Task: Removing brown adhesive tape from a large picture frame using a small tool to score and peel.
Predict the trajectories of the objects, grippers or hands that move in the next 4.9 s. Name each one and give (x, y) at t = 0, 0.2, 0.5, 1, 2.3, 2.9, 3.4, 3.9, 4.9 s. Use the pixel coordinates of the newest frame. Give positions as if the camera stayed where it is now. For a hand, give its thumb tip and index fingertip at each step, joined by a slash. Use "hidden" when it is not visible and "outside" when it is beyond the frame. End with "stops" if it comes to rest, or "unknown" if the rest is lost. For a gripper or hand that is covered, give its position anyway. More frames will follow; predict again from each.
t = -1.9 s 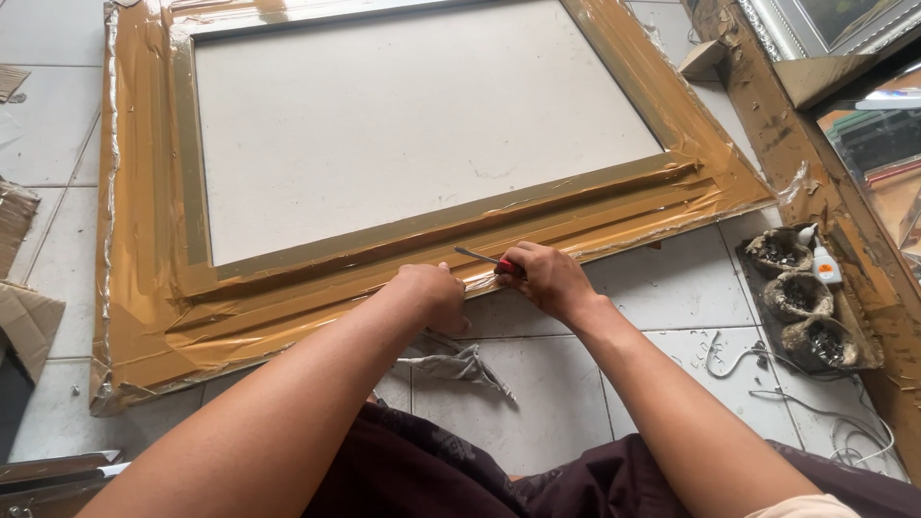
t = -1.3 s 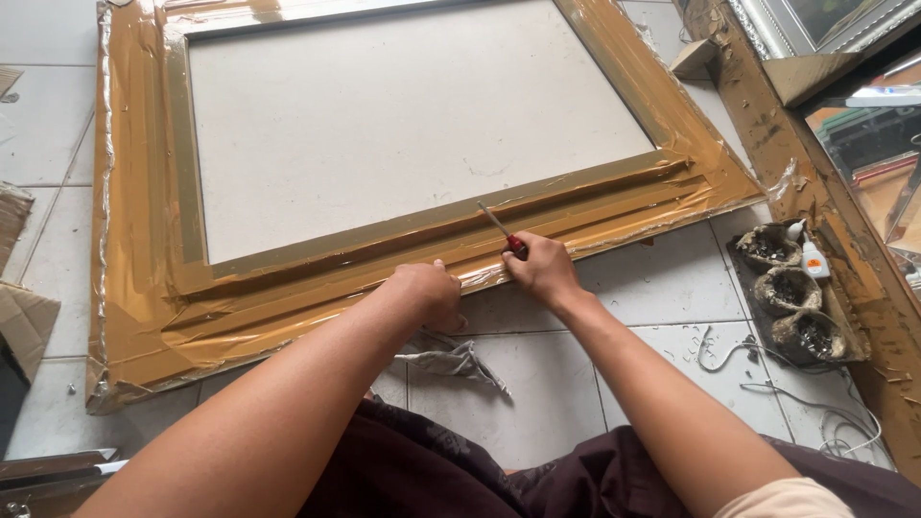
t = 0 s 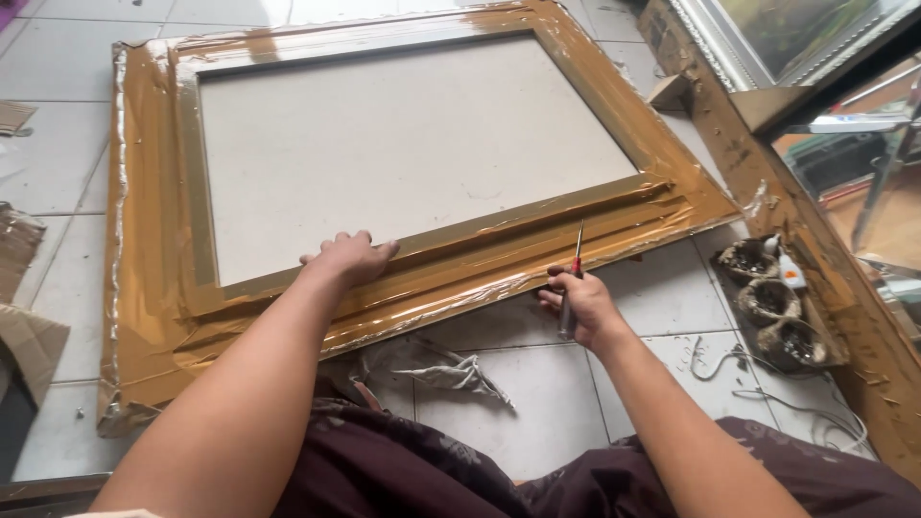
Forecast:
red-handled screwdriver: (576, 269) (577, 266) (563, 261) (488, 306) (477, 320) (470, 312) (515, 258) (470, 283) (466, 273)
large picture frame wrapped in brown tape: (409, 150) (395, 149) (386, 148) (392, 144) (376, 143) stops
left hand: (395, 237)/(367, 242) (390, 266)/(356, 253) (385, 269)/(364, 249) (385, 276)/(361, 246) (371, 269)/(361, 247) (379, 269)/(364, 246) (371, 280)/(358, 252) stops
right hand: (553, 281)/(552, 271) (556, 278)/(564, 264) (544, 274)/(544, 262) (495, 318)/(484, 301) (477, 338)/(470, 309) (477, 297)/(457, 308) (495, 260)/(504, 279) (464, 294)/(465, 287) (457, 289)/(463, 293)

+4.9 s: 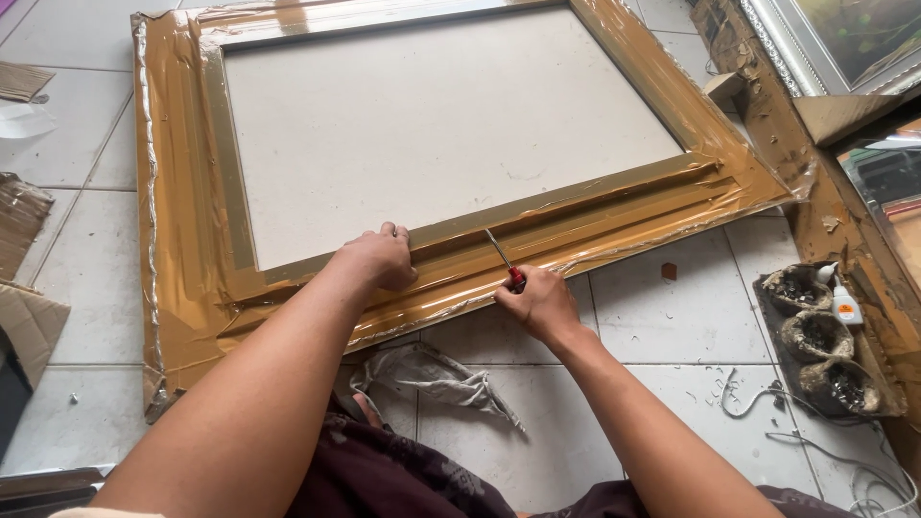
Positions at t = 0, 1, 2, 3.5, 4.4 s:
red-handled screwdriver: (514, 275) (506, 275) (511, 269) (690, 301) (499, 329)
left hand: (411, 271)/(398, 234) (414, 270)/(397, 234) (391, 269)/(398, 233) (455, 283)/(434, 263) (429, 304)/(400, 233)
right hand: (503, 291)/(508, 296) (496, 294)/(498, 288) (495, 285)/(494, 279) (678, 322)/(681, 299) (511, 344)/(504, 320)

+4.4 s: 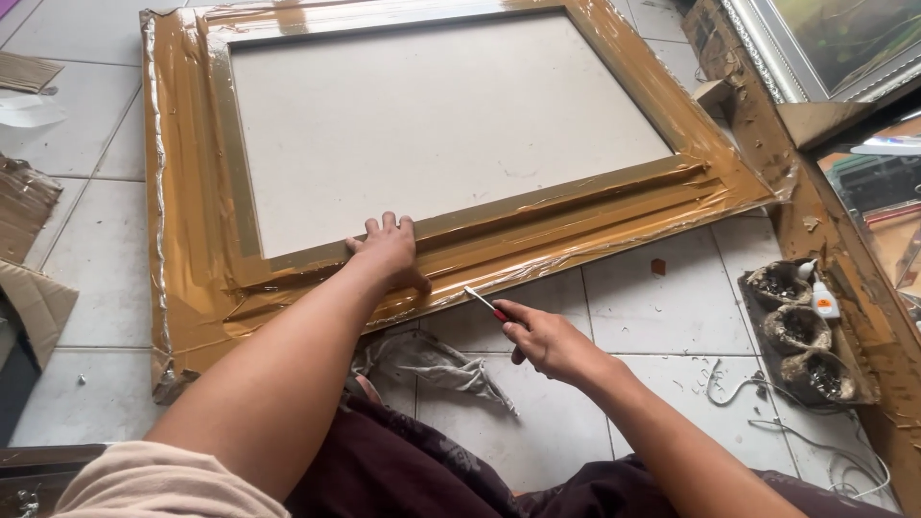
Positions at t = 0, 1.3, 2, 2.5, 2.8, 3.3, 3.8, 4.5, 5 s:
red-handled screwdriver: (498, 314) (476, 324) (478, 319) (476, 333) (470, 342) (466, 279) (463, 280) (473, 279) (584, 260)
left hand: (430, 292)/(401, 224) (425, 246)/(402, 230) (421, 239)/(403, 228) (415, 244)/(401, 228) (410, 247)/(401, 229) (405, 247)/(401, 231) (401, 249)/(401, 232) (400, 253)/(400, 231) (416, 254)/(407, 228)
right hand: (510, 327)/(503, 306) (477, 346)/(474, 318) (482, 348)/(477, 313) (474, 319)/(467, 347) (457, 335)/(471, 355) (455, 299)/(455, 287) (459, 292)/(460, 287) (467, 295)/(474, 291) (573, 290)/(583, 294)

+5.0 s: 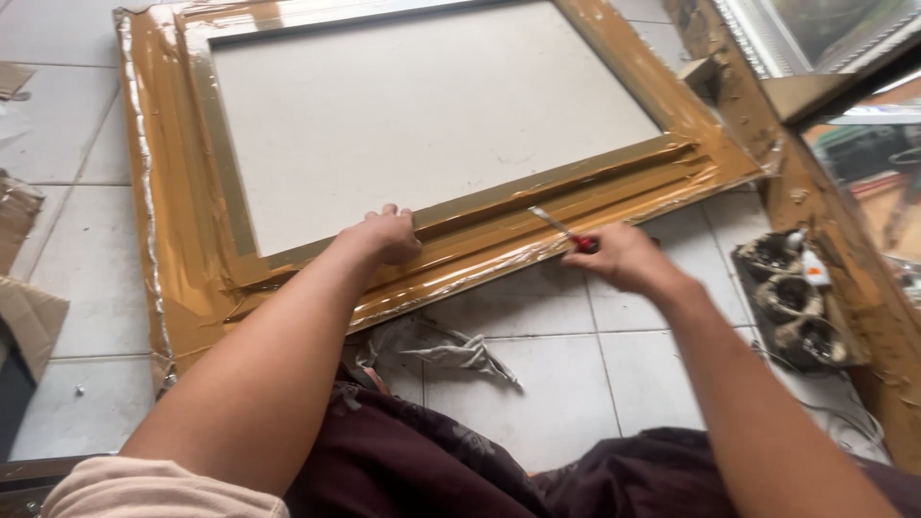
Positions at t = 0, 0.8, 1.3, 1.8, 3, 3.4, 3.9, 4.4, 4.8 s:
red-handled screwdriver: (580, 240) (752, 282) (609, 267) (462, 367) (487, 307) (484, 313) (478, 323) (478, 331) (472, 309)
grey cloth rag: (443, 350) (443, 350) (443, 350) (414, 345) (459, 418) stops
left hand: (412, 247)/(400, 221) (521, 274)/(512, 270) (527, 325)/(511, 319) (389, 385)/(381, 375) (411, 319)/(370, 246) (413, 317)/(357, 240) stops
right hand: (571, 271)/(581, 274) (737, 302)/(745, 304) (603, 282)/(604, 282) (470, 386)/(465, 385) (499, 327)/(487, 307) (499, 331)/(483, 312) (481, 348)/(480, 319) (469, 351)/(471, 326) (463, 307)/(469, 335)

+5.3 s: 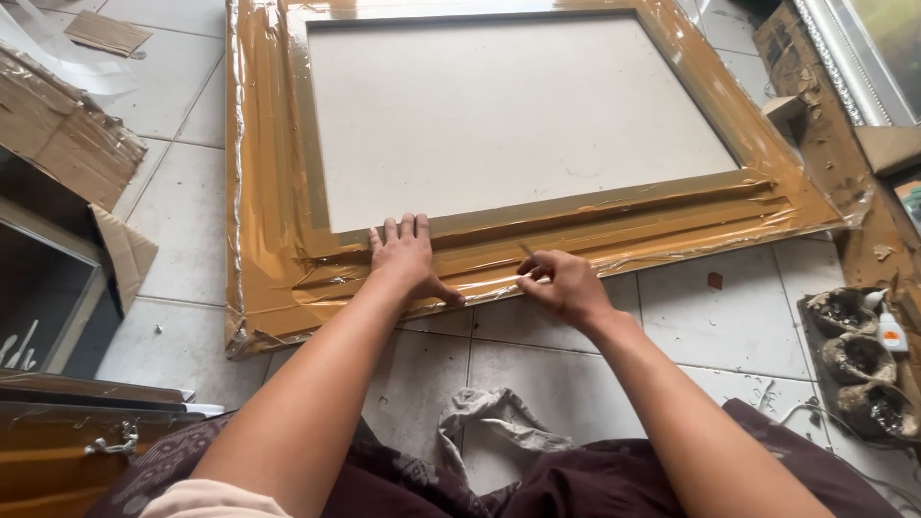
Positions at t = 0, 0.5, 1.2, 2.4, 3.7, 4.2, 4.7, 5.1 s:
red-handled screwdriver: (538, 266) (516, 272) (516, 275) (521, 271) (658, 223) (801, 350) (747, 320) (715, 316)
right hand: (519, 286)/(521, 275) (512, 283)/(510, 277) (505, 289)/(507, 285) (506, 276)/(506, 271) (638, 251)/(645, 253) (769, 355)/(777, 359) (716, 298)/(709, 308) (692, 316)/(682, 325)

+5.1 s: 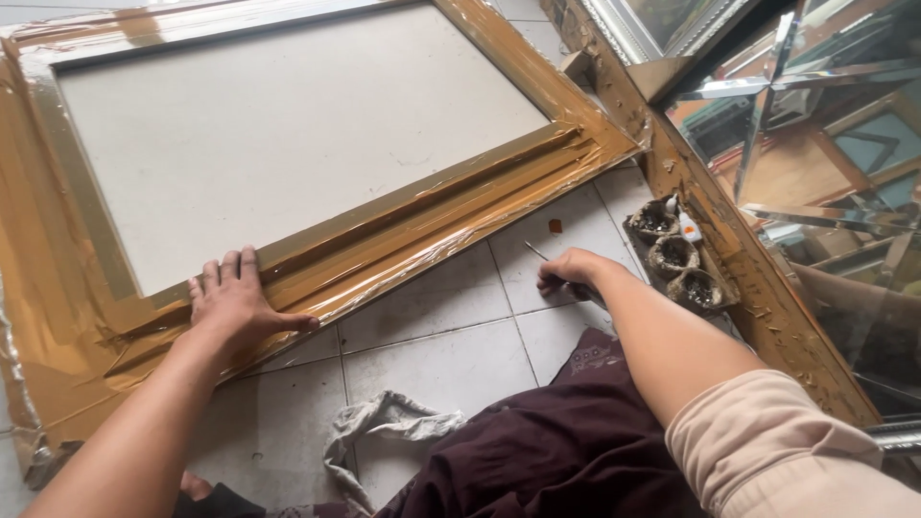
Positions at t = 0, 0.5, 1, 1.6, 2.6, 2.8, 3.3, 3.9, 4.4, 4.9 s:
red-handled screwdriver: (561, 270) (613, 265) (371, 310) (370, 337) (358, 348) (353, 347) (367, 273) (334, 304) (343, 299) (349, 289)
left hand: (318, 318)/(251, 248) (322, 316)/(252, 248) (328, 329)/(258, 256) (328, 326)/(259, 253) (286, 268)/(263, 253) (286, 267)/(262, 253) (314, 319)/(257, 251) (315, 335)/(252, 248) stops
right hand: (544, 276)/(539, 285) (598, 269)/(600, 276) (375, 331)/(366, 306) (370, 339)/(365, 325) (355, 343)/(348, 318) (354, 348)/(346, 322) (345, 293)/(356, 288) (329, 321)/(343, 320) (331, 321)/(329, 315) (335, 313)/(339, 309)

